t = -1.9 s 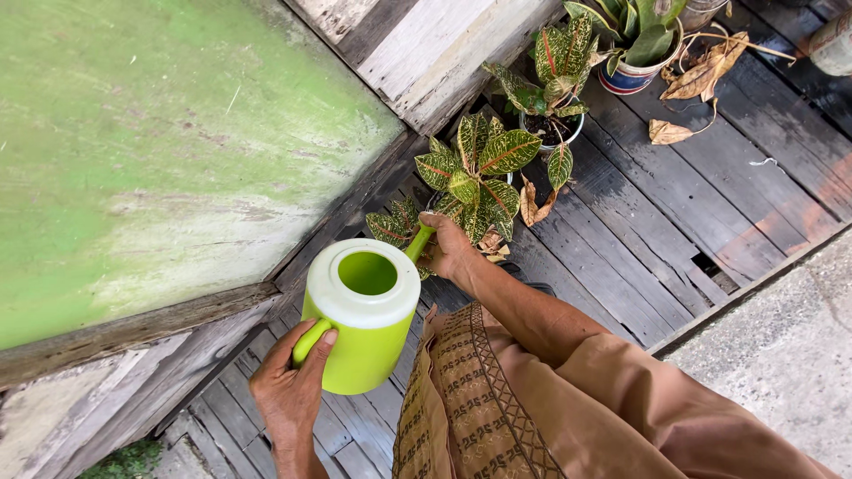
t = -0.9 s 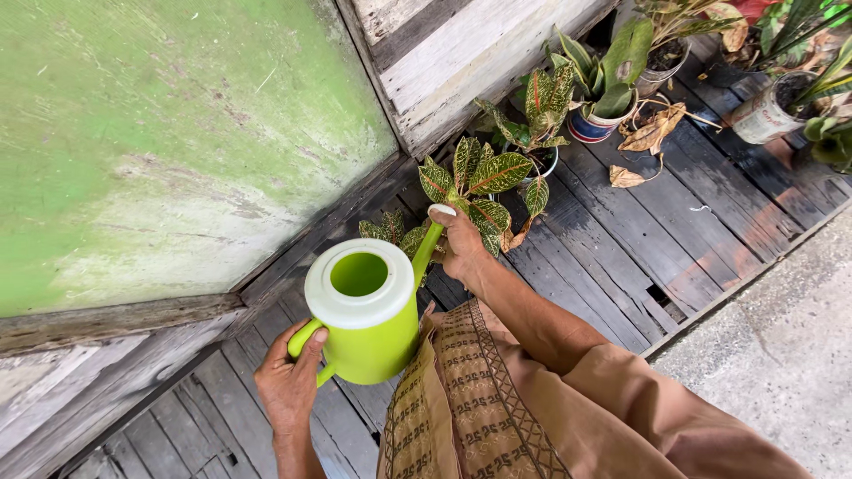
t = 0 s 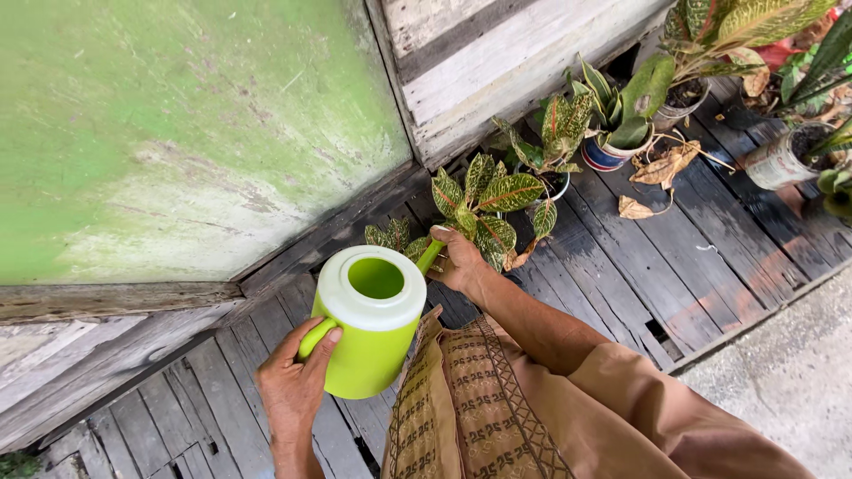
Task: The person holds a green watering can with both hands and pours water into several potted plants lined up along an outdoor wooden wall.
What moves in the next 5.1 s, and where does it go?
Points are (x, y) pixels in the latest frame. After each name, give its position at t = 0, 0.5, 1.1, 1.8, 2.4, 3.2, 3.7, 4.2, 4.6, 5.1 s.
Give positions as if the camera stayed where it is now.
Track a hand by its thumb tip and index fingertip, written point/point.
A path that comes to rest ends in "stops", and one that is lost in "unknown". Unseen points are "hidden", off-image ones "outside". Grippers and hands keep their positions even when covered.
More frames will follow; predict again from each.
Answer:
green watering can with white top: (369, 318) (372, 318) (370, 314) (379, 317) (388, 311) (395, 300) (401, 319) (401, 324) (408, 319) (404, 312)
left hand: (334, 335)/(318, 318) (350, 334)/(329, 318) (335, 337)/(318, 324) (349, 334)/(331, 316) (369, 330)/(347, 315) (363, 336)/(346, 324) (366, 349)/(351, 334) (371, 349)/(353, 335) (388, 336)/(366, 324) (388, 331)/(364, 320)
right hand: (433, 228)/(432, 232) (423, 224)/(423, 229) (431, 222)/(432, 217) (438, 227)/(435, 229) (431, 219)/(430, 225) (449, 198)/(452, 186) (464, 221)/(464, 213) (455, 226)/(452, 226) (445, 221)/(443, 225) (437, 212)/(436, 217)

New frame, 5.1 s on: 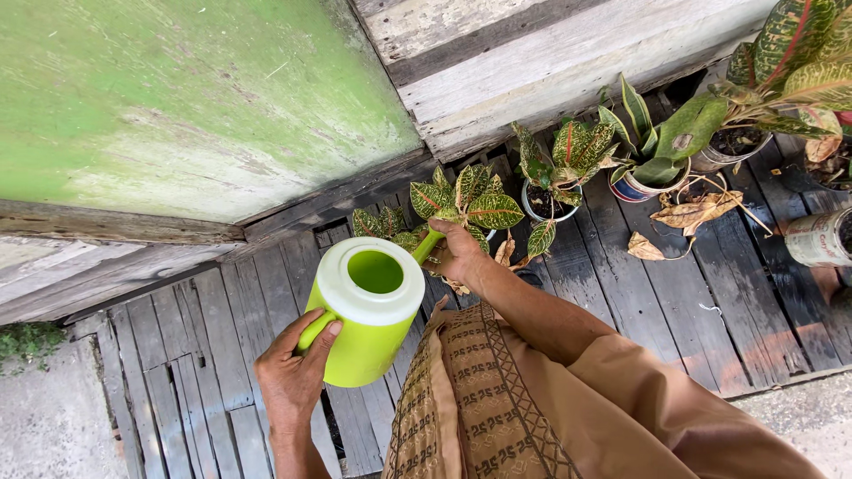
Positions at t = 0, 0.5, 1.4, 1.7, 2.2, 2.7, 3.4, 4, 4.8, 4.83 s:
green watering can with white top: (365, 310) (364, 299) (357, 312) (357, 310) (354, 311) (321, 347) (298, 356) (302, 358) (375, 298) (378, 295)
left hand: (336, 328)/(317, 311) (321, 321)/(310, 305) (328, 326)/(312, 308) (326, 325)/(310, 308) (310, 338)/(299, 322) (276, 378)/(261, 363) (261, 386)/(241, 372) (260, 387)/(241, 371) (327, 327)/(313, 306) (330, 323)/(316, 303)
right hand: (431, 219)/(430, 223) (443, 212)/(451, 201) (429, 224)/(427, 229) (429, 221)/(425, 227) (434, 216)/(437, 206) (392, 245)/(394, 244) (349, 253)/(351, 258) (357, 253)/(359, 259) (477, 223)/(487, 214) (480, 222)/(491, 213)

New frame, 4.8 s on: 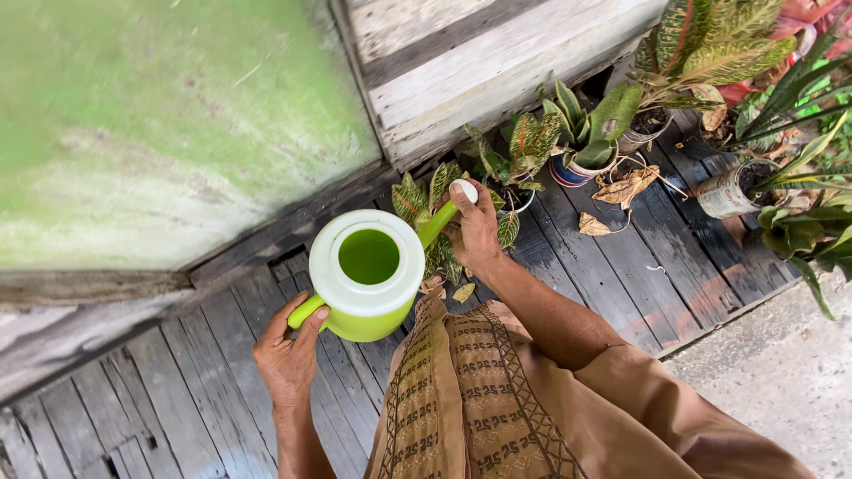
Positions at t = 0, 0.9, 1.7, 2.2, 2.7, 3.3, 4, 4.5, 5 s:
green watering can with white top: (367, 277) (412, 230) (434, 228) (429, 228) (417, 247) (408, 255) (459, 225) (446, 219) (432, 240)
left hand: (323, 312)/(304, 295) (392, 237)/(376, 221) (413, 237)/(397, 222) (388, 250)/(374, 234) (377, 257)/(364, 236) (382, 257)/(365, 236) (454, 220)/(434, 203) (416, 231)/(401, 216) (405, 245)/(388, 227)
right hand: (455, 189)/(462, 182) (479, 163)/(479, 164) (494, 160)/(493, 162) (510, 154)/(514, 151) (511, 172)/(513, 170) (484, 176)/(478, 181) (511, 151)/(504, 161) (521, 143)/(520, 142) (510, 161)/(506, 161)

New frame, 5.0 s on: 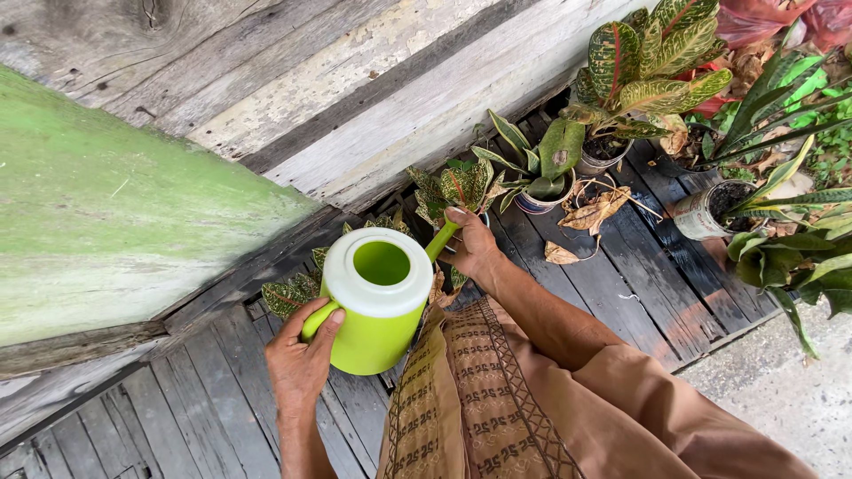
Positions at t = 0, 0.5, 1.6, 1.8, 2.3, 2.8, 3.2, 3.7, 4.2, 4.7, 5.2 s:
green watering can with white top: (374, 299) (401, 288) (389, 288) (377, 302) (385, 300) (406, 281) (398, 285) (392, 283) (415, 290) (443, 306) (452, 311)
left hand: (338, 315)/(323, 298) (382, 295)/(366, 278) (356, 310)/(341, 294) (340, 324)/(325, 308) (362, 308)/(345, 291) (393, 282)/(374, 267) (377, 289)/(359, 275) (357, 299)/(342, 283) (397, 296)/(379, 280) (437, 319)/(413, 308) (435, 344)/(413, 333)
right hand: (450, 211)/(449, 210) (459, 206)/(453, 214) (458, 198)/(461, 195) (445, 208)/(446, 207) (448, 215)/(447, 220) (460, 204)/(456, 210) (459, 204)/(456, 209) (465, 200)/(467, 194) (470, 208)/(467, 214) (470, 217)/(469, 225) (488, 209)/(488, 202)

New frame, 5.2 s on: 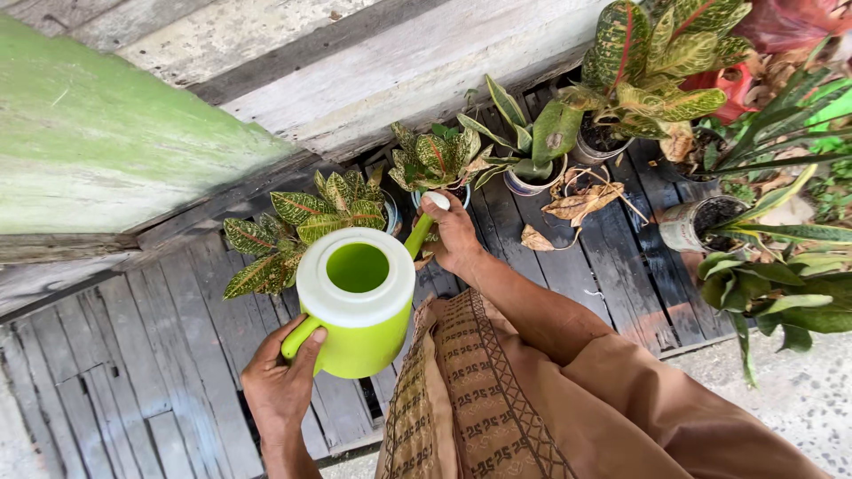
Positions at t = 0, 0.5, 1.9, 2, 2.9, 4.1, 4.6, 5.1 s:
green watering can with white top: (355, 301) (382, 295) (478, 215) (493, 204) (448, 193) (421, 211) (470, 186) (466, 183)
left hand: (318, 334)/(301, 318) (337, 332)/(326, 313) (464, 221)/(450, 200) (483, 208)/(468, 184) (399, 197)/(395, 180) (391, 206)/(382, 180) (455, 176)/(446, 150) (428, 180)/(419, 156)
right hand: (425, 201)/(433, 191) (473, 203)/(486, 186) (565, 140)/(560, 141) (573, 131)/(565, 135) (564, 136)/(575, 132) (535, 165)/(530, 169) (572, 142)/(566, 145) (584, 137)/(590, 134)

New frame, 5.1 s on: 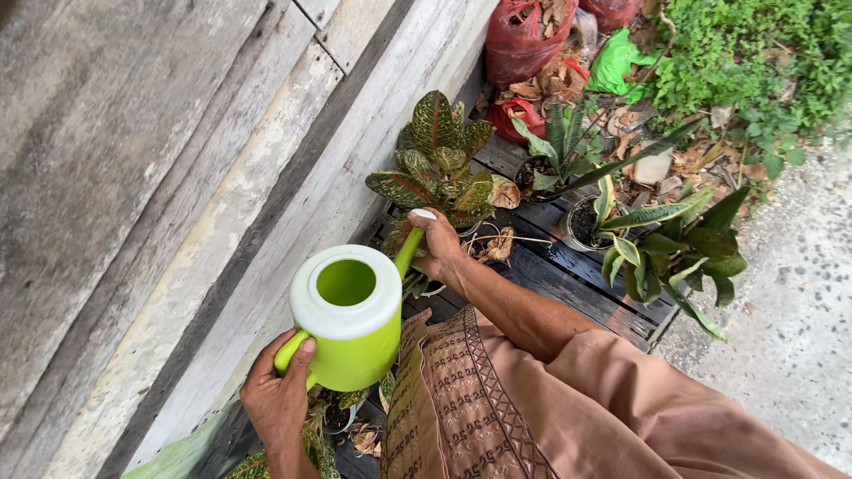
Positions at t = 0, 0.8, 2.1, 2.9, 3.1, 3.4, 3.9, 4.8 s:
green watering can with white top: (347, 315) (336, 346) (352, 315) (342, 339) (353, 319) (364, 298) (360, 312) (353, 312)
left hand: (307, 344)/(292, 331) (294, 371)/(279, 357) (311, 343)/(296, 331) (306, 358)/(289, 342) (320, 336)/(303, 321) (335, 313)/(318, 299) (323, 338)/(306, 326) (314, 325)/(298, 313)
right hand: (410, 217)/(419, 207) (405, 240)/(406, 242) (418, 212)/(428, 202) (410, 240)/(409, 241) (417, 224)/(418, 225) (427, 208)/(428, 208) (423, 213)/(431, 203) (414, 216)/(415, 216)

